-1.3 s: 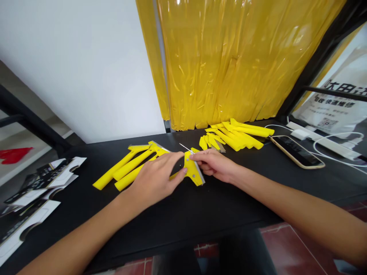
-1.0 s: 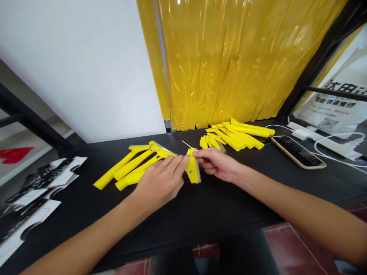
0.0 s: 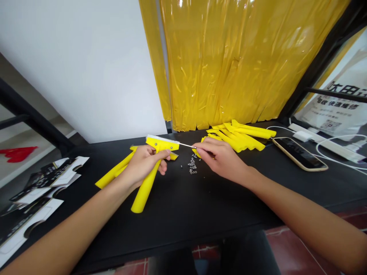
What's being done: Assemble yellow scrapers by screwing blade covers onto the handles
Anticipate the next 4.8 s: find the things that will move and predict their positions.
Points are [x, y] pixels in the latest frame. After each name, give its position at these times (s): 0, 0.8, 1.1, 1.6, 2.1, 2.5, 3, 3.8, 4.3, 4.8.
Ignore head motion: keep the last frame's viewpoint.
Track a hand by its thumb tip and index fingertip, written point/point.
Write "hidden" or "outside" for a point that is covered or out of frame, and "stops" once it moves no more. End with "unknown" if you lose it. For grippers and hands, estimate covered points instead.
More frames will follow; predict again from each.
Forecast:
yellow scraper with blade: [151, 171] [154, 178] [154, 179] [155, 179] [161, 161] [154, 177] [152, 176] [151, 168] [155, 156] [156, 157]
small screwdriver: [196, 148] [194, 154] [194, 154] [194, 154] [193, 157] [194, 157] [194, 154] [193, 150] stops
left hand: [174, 151]/[170, 160] [178, 155]/[175, 162] [178, 154]/[176, 162] [178, 152]/[176, 160] [174, 158]/[167, 172] [175, 159]/[172, 167] [173, 156]/[168, 164] [167, 150]/[151, 165] [165, 149]/[159, 158] [166, 150]/[155, 128]
right hand: [199, 151]/[191, 150] [197, 157]/[189, 158] [197, 157]/[189, 158] [198, 157]/[189, 156] [196, 156]/[189, 149] [195, 160]/[192, 152] [195, 157]/[198, 159] [195, 155]/[197, 153] [196, 152]/[196, 161] [196, 149]/[195, 158]

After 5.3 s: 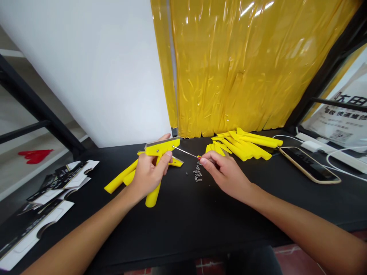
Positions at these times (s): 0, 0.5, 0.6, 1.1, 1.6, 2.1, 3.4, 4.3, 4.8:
yellow scraper with blade: [158, 167] [164, 162] [164, 163] [169, 164] [168, 169] [160, 170] [160, 160] [143, 177] [143, 177]
small screwdriver: [197, 157] [199, 160] [199, 159] [198, 160] [199, 161] [199, 159] [232, 140] [215, 158] [228, 148]
yellow scraper handle: hidden hidden hidden hidden hidden hidden [228, 146] [166, 167] [161, 165]
left hand: [171, 154]/[169, 137] [174, 157]/[174, 144] [174, 157]/[173, 144] [174, 164]/[174, 148] [176, 169]/[174, 153] [178, 158]/[177, 147] [169, 165]/[164, 154] [174, 152]/[173, 164] [170, 152]/[173, 157]
right hand: [201, 162]/[201, 166] [202, 159]/[204, 174] [200, 162]/[204, 168] [199, 163]/[203, 169] [201, 163]/[205, 175] [206, 156]/[208, 170] [227, 144]/[233, 151] [209, 163]/[213, 163] [222, 149]/[229, 154]

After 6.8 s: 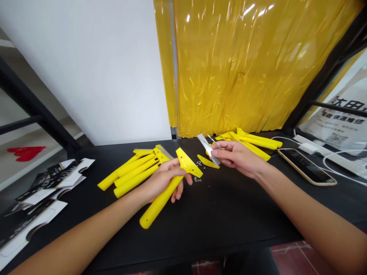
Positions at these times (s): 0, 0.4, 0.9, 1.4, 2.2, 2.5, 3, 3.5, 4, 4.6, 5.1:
small screwdriver: [217, 143] [206, 168] [205, 171] [221, 149] [224, 151] [221, 152] [206, 163] [203, 165] stops
yellow scraper handle: [169, 189] [169, 199] [169, 202] [165, 210] [166, 205] stops
metal scraper blade: [208, 149] [196, 172] [196, 175] [198, 186] [195, 179] [193, 176] [192, 175] [195, 185] [196, 186] [197, 169] [201, 182]
yellow blade cover plate: [208, 162] [208, 162] [208, 162] [208, 162] [210, 157] [207, 158] [196, 169] [193, 174] [191, 174] [194, 178] [194, 179]
left hand: [189, 171]/[190, 170] [195, 176]/[195, 182] [197, 179]/[193, 187] [199, 184]/[191, 201] [196, 178]/[189, 192] [195, 176]/[188, 190] [193, 174]/[187, 185] [187, 173]/[185, 185] [196, 180]/[189, 187] [199, 184]/[191, 189] [199, 185]/[193, 192]
right hand: [212, 153]/[211, 154] [197, 175]/[201, 176] [195, 179]/[203, 180] [209, 151]/[208, 158] [212, 154]/[206, 156] [207, 156]/[205, 158] [196, 172]/[195, 171] [191, 175]/[197, 176] [190, 175]/[193, 174] [193, 177]/[200, 176] [194, 171]/[195, 176]

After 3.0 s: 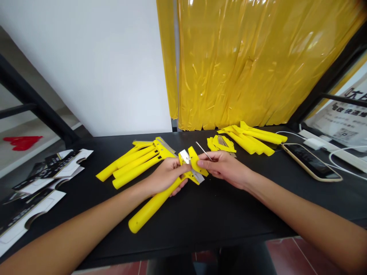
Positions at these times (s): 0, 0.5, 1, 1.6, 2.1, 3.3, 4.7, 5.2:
small screwdriver: [207, 155] [204, 157] [202, 161] [203, 161] [203, 159] [202, 161] stops
metal scraper blade: [192, 167] [195, 177] [196, 178] [197, 161] [202, 174] [195, 161] [199, 175] [197, 172]
yellow blade cover plate: [197, 161] [193, 165] [192, 166] [194, 170] [195, 171] [194, 171] stops
left hand: [193, 166]/[187, 177] [187, 165]/[185, 177] [196, 172]/[189, 179] [200, 177]/[191, 182] [199, 177]/[193, 184] [198, 176]/[199, 182] [199, 176]/[192, 186] [198, 177]/[182, 192]
right hand: [197, 164]/[196, 163] [192, 167]/[197, 168] [190, 167]/[193, 166] [193, 169]/[200, 168] [195, 163]/[195, 168] [192, 169]/[197, 169] stops

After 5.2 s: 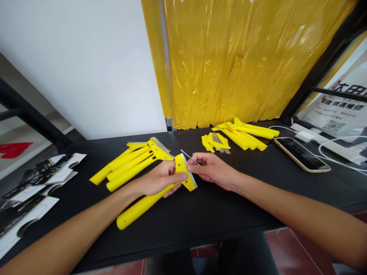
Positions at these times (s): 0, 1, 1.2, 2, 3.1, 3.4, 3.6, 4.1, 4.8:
small screwdriver: [195, 161] [210, 146] [207, 151] [204, 149] [196, 159] [195, 159] [196, 161] [195, 158] [202, 154]
yellow scraper handle: [156, 196] [158, 190] [158, 190] [155, 188] [160, 194] [157, 189] [158, 189] [157, 189] [178, 168]
metal scraper blade: [190, 170] [188, 163] [188, 164] [185, 162] [185, 158] [188, 163] [188, 162] [189, 167] [194, 158]
yellow blade cover plate: [185, 172] [183, 165] [183, 166] [180, 164] [182, 162] [183, 165] [183, 166] [184, 168] [188, 159]
left hand: [191, 175]/[177, 191] [188, 168]/[179, 177] [188, 169]/[179, 178] [183, 168]/[175, 176] [185, 168]/[182, 174] [186, 168]/[181, 172] [187, 171]/[183, 172] [186, 172]/[187, 169] [181, 177]/[195, 171]
right hand: [187, 169]/[191, 168] [200, 155]/[200, 155] [200, 161]/[198, 160] [196, 161]/[198, 161] [185, 174]/[187, 164] [185, 171]/[191, 173] [185, 173]/[193, 175] [185, 171]/[187, 168] [190, 163]/[194, 161]

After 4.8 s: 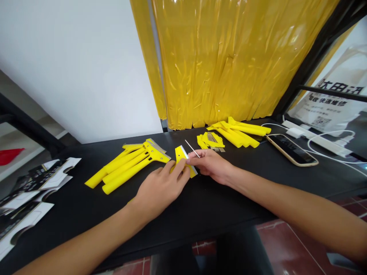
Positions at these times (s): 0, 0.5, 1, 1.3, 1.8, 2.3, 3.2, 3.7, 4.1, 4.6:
small screwdriver: [197, 154] [196, 143] [198, 153] [204, 138] [193, 155] [194, 146] [191, 153] stops
yellow scraper handle: [174, 168] [176, 161] [152, 174] [157, 176] [164, 188] [164, 188] [162, 181] [160, 181] [152, 176] [151, 166]
metal scraper blade: [189, 158] [187, 156] [173, 145] [180, 149] [182, 152] [180, 151] [179, 150] [177, 146] [168, 135] [165, 137]
yellow blade cover plate: [183, 159] [182, 157] hidden hidden hidden hidden hidden hidden hidden [162, 142]
left hand: [177, 177]/[190, 171] [176, 171]/[184, 167] [171, 152]/[163, 152] [175, 156]/[170, 156] [184, 165]/[182, 165] [185, 164]/[181, 164] [178, 157]/[174, 157] [177, 157]/[171, 156] [168, 154]/[164, 148] [163, 152]/[163, 145]
right hand: [185, 163]/[189, 161] [191, 146]/[189, 152] [196, 159]/[197, 161] [197, 146]/[196, 147] [184, 161]/[184, 163] [188, 152]/[186, 148] [196, 157]/[189, 156] [195, 152]/[192, 157] [193, 152]/[197, 160] [191, 151]/[193, 161]

